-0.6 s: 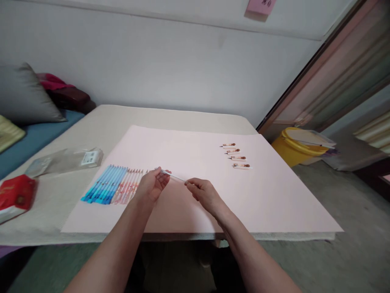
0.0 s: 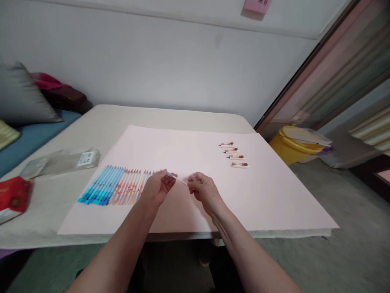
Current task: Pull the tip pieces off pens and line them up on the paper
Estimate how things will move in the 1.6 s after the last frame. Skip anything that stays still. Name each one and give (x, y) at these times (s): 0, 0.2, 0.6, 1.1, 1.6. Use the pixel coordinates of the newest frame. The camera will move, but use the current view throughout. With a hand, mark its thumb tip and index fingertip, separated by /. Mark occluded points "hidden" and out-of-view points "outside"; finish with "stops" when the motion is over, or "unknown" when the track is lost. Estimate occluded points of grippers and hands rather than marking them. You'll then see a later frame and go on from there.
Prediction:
left hand: (167, 170)/(168, 172) (162, 168)/(162, 170) (173, 172)/(173, 173) (180, 178)/(180, 178) (181, 182)/(180, 180)

